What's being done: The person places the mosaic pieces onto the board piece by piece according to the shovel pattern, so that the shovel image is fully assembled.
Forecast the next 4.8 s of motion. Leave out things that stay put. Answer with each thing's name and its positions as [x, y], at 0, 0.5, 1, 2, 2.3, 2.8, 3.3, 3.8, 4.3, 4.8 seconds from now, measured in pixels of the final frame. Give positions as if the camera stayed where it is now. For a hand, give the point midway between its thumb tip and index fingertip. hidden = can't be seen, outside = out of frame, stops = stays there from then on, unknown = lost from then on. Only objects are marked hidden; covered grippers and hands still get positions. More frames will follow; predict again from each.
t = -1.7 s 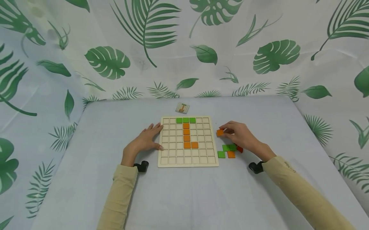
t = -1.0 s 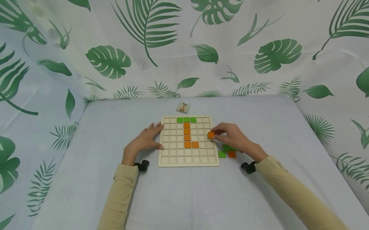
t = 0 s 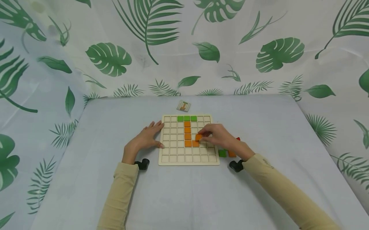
orange square tile: [199, 137] [190, 139] [184, 142] stops
right hand: [205, 137] [196, 140] [189, 142] [187, 143] [187, 144] [196, 142] [213, 142] [223, 144] [229, 147] [232, 147]

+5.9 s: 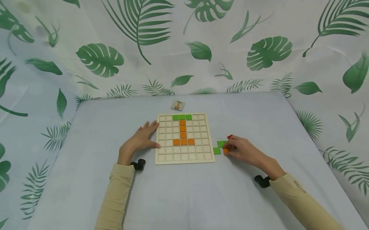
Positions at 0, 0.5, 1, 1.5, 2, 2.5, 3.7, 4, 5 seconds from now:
orange square tile: [226, 151] [226, 151] [222, 149] [215, 148] [209, 146] [203, 147] [191, 148] [188, 148] [184, 149]
right hand: [231, 152] [231, 151] [229, 149] [223, 148] [217, 146] [211, 147] [198, 148] [195, 149] [191, 148]

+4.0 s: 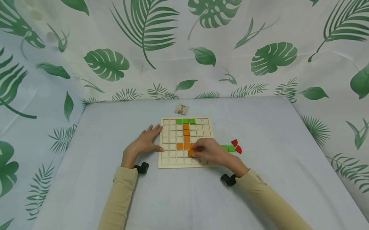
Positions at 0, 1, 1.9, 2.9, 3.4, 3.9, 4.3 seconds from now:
right hand: [198, 153] [195, 152] [196, 153] [216, 149] [226, 148] [229, 148] [229, 148]

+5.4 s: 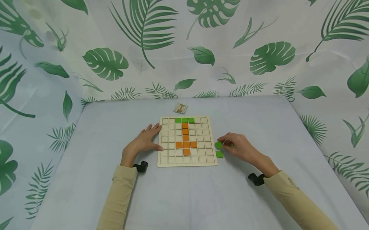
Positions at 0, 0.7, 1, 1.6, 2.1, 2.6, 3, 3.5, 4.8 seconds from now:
green square tile: [219, 146] [211, 147] [206, 148] [199, 150] [195, 151] stops
right hand: [227, 144] [219, 147] [214, 148] [207, 151] [202, 151] [201, 152] [202, 151] [215, 149] [224, 151]

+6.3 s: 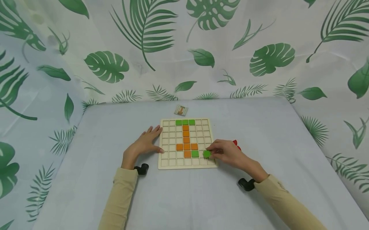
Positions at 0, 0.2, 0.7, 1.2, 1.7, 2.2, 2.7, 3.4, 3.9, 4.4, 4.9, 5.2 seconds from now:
green square tile: [207, 154] [205, 156] [198, 158] [195, 158] [190, 161] stops
right hand: [215, 155] [212, 155] [204, 159] [202, 159] [197, 162] [195, 162] [195, 163] [195, 163] [195, 162] [196, 160] [204, 157] [208, 155]

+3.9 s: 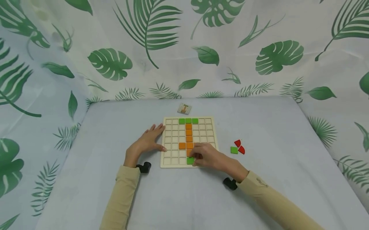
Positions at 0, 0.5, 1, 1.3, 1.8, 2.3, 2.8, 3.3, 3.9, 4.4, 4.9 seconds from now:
green square tile: [234, 150] [234, 150] [234, 150] [234, 150] [234, 150] [234, 150] [234, 150] [230, 147] [222, 149] [213, 147] [204, 146]
right hand: [197, 161] [198, 159] [207, 156] [211, 155] [217, 153] [226, 151] [236, 150] [235, 150] [229, 147] [221, 148] [213, 147]

